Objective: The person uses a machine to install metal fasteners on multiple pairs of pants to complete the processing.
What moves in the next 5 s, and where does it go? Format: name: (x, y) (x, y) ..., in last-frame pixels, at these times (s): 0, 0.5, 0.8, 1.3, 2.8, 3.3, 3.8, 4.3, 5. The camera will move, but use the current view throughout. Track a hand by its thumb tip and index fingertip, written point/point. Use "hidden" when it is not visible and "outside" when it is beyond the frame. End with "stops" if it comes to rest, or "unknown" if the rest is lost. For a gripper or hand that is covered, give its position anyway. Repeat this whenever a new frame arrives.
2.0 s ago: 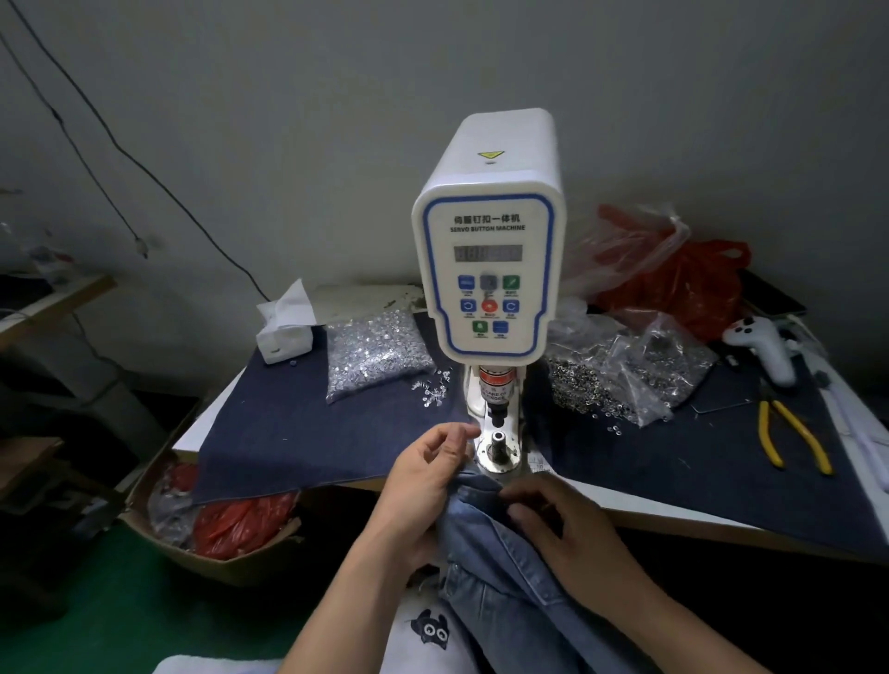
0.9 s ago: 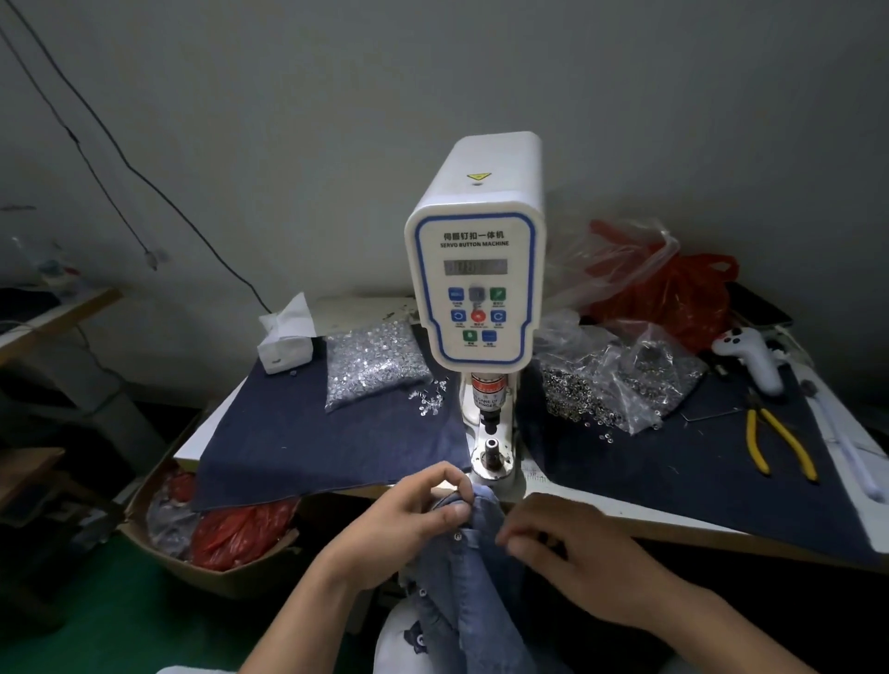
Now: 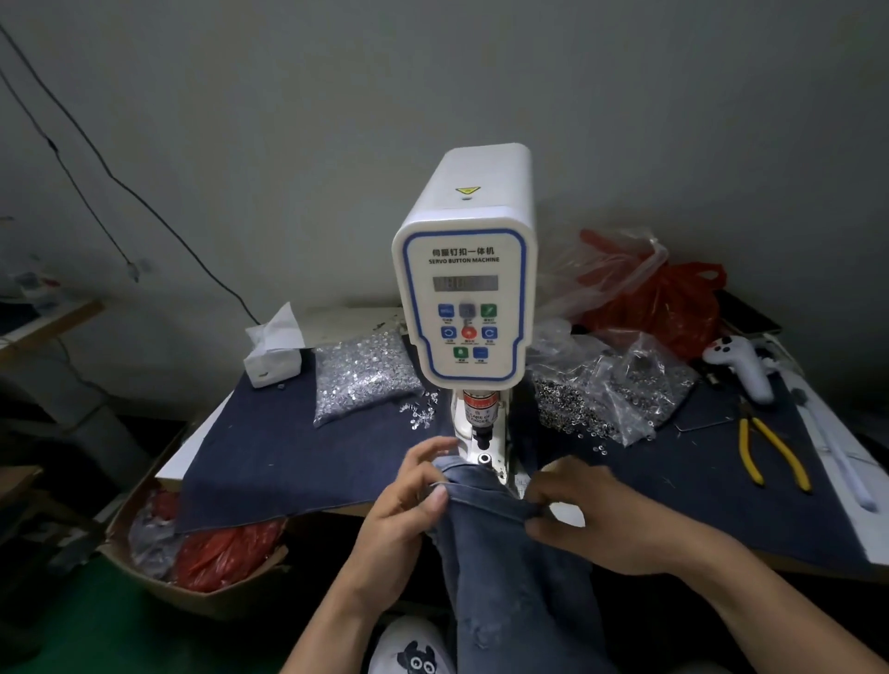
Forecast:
light blue denim shorts: (517, 577) (533, 566) (508, 557) (497, 540) (496, 543) (485, 548) (486, 551) (486, 555) (409, 584)
left hand: (452, 487)/(455, 504) (479, 505)/(486, 515) (459, 484)/(470, 485) (445, 453)/(451, 480) (439, 450)/(455, 471) (426, 447)/(440, 470) (425, 451)/(435, 475) (425, 452)/(435, 476) (361, 431)/(379, 436)
right hand: (528, 521)/(536, 519) (520, 476)/(522, 482) (517, 466)/(528, 491) (525, 454)/(536, 471) (523, 457)/(526, 474) (526, 468)/(514, 455) (525, 467)/(518, 451) (524, 470)/(517, 456) (607, 418)/(597, 419)

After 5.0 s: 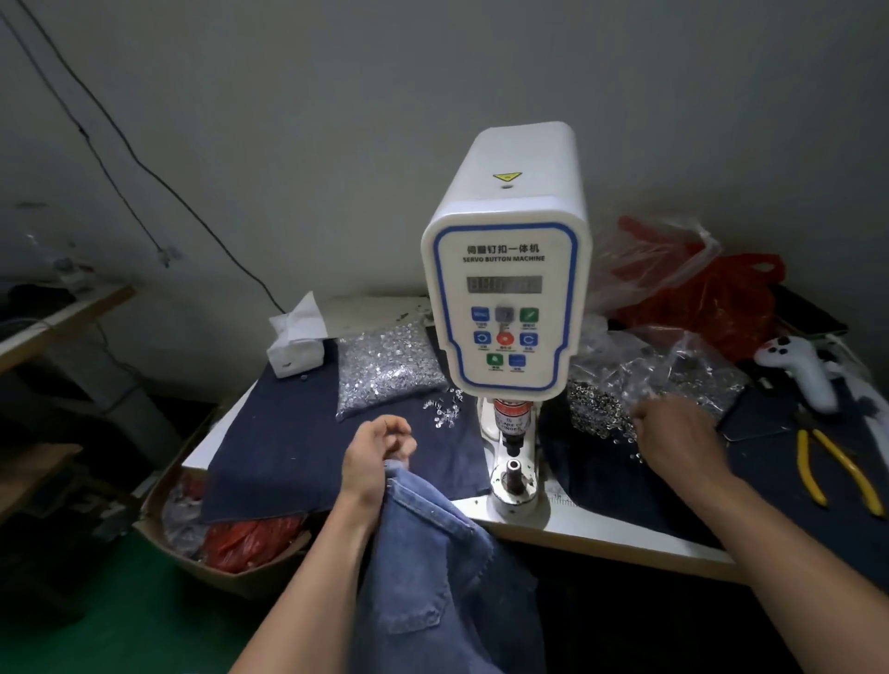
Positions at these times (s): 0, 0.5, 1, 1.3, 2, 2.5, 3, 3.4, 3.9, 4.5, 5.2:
light blue denim shorts: (433, 591) (433, 588) (431, 586) (441, 598) (489, 615) (496, 617) (507, 621) (504, 620) (510, 627) (514, 619) (584, 637)
left hand: (386, 429)/(403, 435) (442, 416)/(430, 417) (432, 420)/(433, 415) (428, 426)/(432, 427) (488, 453)/(491, 458) (502, 454)/(505, 456) (517, 457)/(513, 459) (518, 458)/(506, 463) (485, 454)/(474, 453) (464, 448)/(462, 469) (440, 453)/(459, 492)
right hand: (648, 424)/(637, 424) (636, 416)/(636, 437) (628, 410)/(623, 406) (606, 414)/(606, 423) (515, 458)/(509, 466) (522, 454)/(512, 459) (589, 457)/(564, 465) (587, 460)/(562, 470) (520, 580)/(520, 569) (542, 538)/(544, 538) (565, 547)/(583, 547)

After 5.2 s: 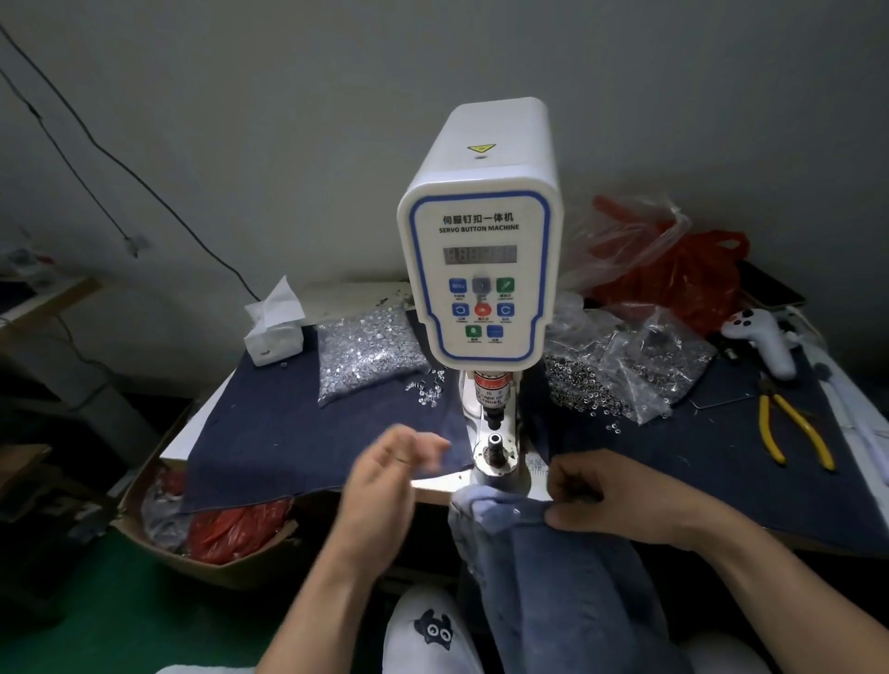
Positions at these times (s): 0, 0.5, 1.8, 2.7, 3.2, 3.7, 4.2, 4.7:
light blue denim shorts: (563, 591) (588, 586) (524, 540) (524, 540) (524, 540) (523, 547) (530, 570) (527, 550)
left hand: (421, 427)/(441, 463) (525, 509)/(510, 501) (459, 428)/(439, 459) (458, 424)/(444, 458) (458, 425)/(443, 458) (458, 426)/(444, 458) (493, 457)/(477, 496) (487, 460)/(482, 487)
right hand: (543, 511)/(560, 509) (528, 487)/(531, 490) (525, 446)/(532, 458) (526, 435)/(515, 449) (526, 436)/(516, 450) (525, 437)/(515, 452) (499, 471)/(514, 489) (531, 457)/(536, 472)

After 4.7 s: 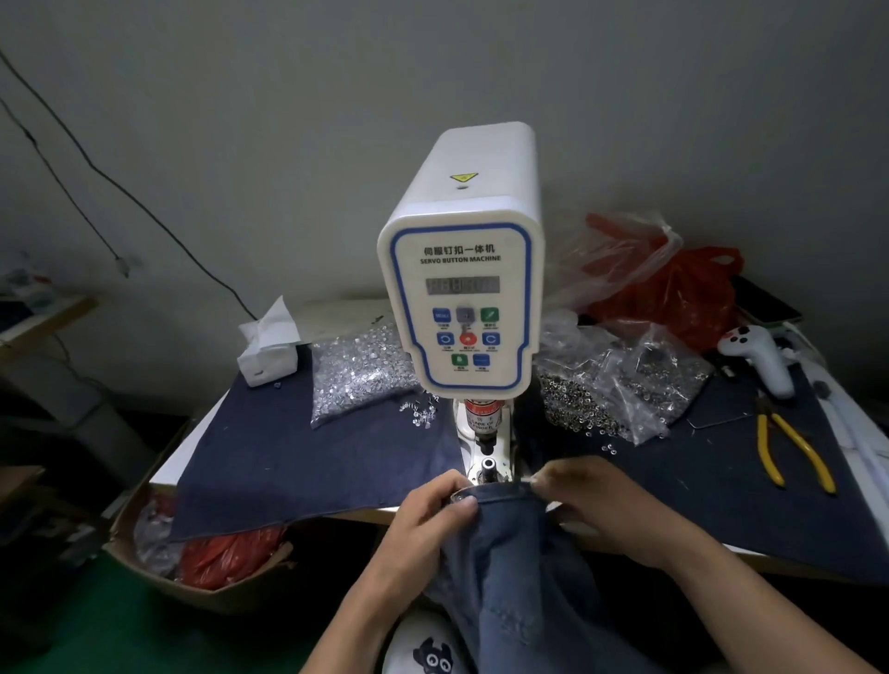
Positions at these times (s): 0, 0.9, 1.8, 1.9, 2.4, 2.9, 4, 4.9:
light blue denim shorts: (521, 584) (445, 562) (442, 559) (441, 559) (434, 571) (455, 581) (468, 581) (483, 597)
left hand: (478, 489)/(474, 516) (419, 413)/(419, 413) (409, 413)/(410, 413) (410, 412)/(412, 410) (408, 428)/(413, 424) (464, 448)/(470, 451) (488, 457)/(487, 448) (465, 438)/(478, 460)
right hand: (525, 484)/(531, 500) (595, 413)/(593, 414) (507, 452)/(517, 460) (497, 451)/(503, 461) (489, 454)/(479, 464) (530, 446)/(510, 459) (574, 442)/(551, 459) (491, 539)/(505, 534)

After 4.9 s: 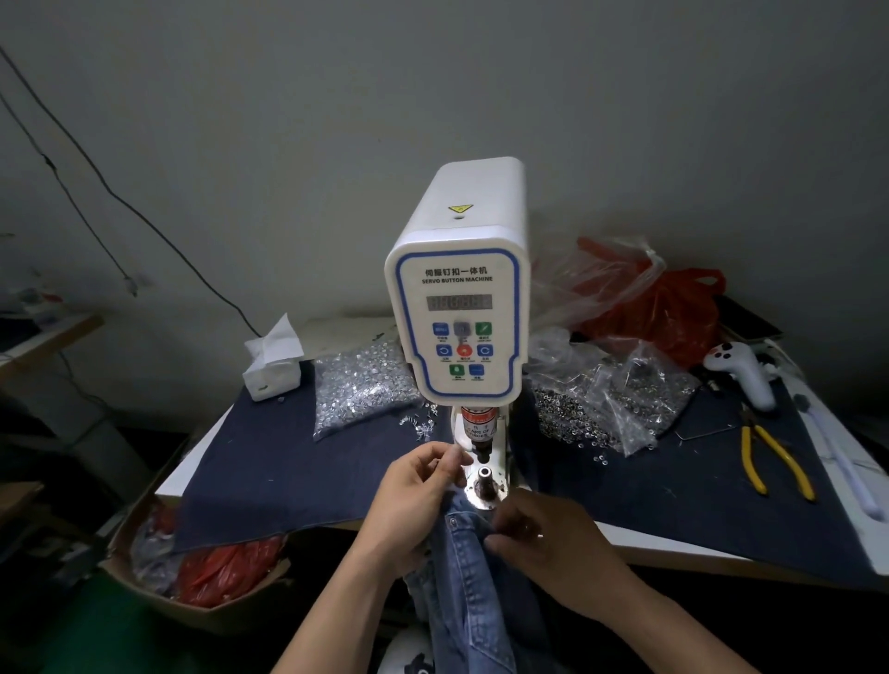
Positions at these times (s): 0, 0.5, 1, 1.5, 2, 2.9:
light blue denim shorts: (479, 595) (508, 601) (505, 565) (510, 565) (511, 570) (502, 595)
left hand: (462, 444)/(474, 466) (468, 517)/(475, 512) (463, 460)/(453, 493) (462, 459)/(449, 492) (462, 457)/(453, 494) (442, 484)/(454, 493)
right hand: (487, 541)/(500, 536) (504, 505)/(513, 526) (523, 465)/(547, 485) (520, 463)/(542, 485) (523, 465)/(543, 484) (499, 486)/(513, 521)

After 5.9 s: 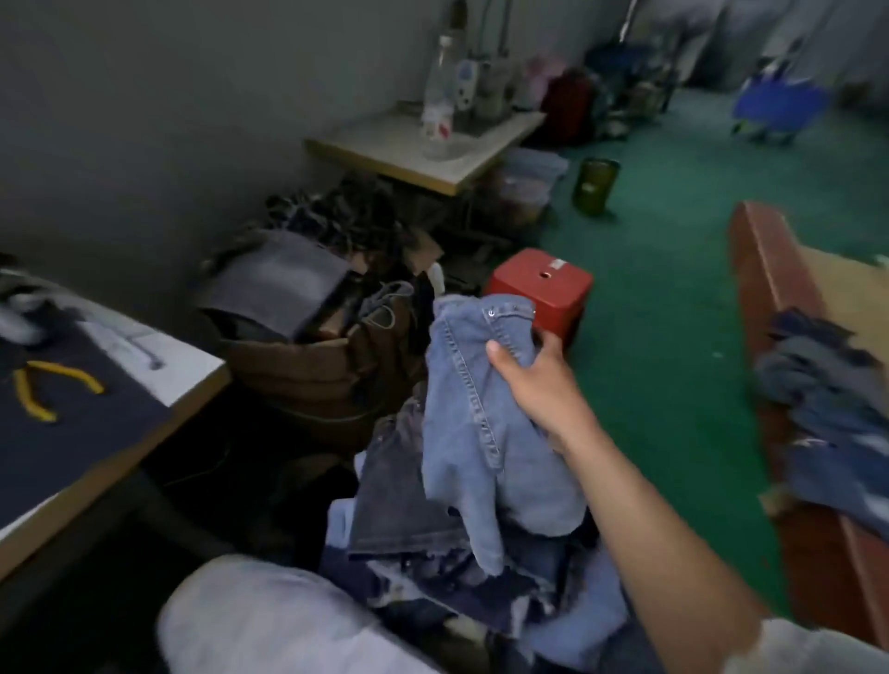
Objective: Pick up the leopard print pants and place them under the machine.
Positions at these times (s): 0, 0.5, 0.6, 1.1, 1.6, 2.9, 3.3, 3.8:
light blue denim shorts: (486, 424) (489, 482) (482, 467) hidden hidden hidden hidden hidden
right hand: (483, 341)/(517, 335) (450, 431)/(487, 391) (445, 420)/(480, 379) outside unknown

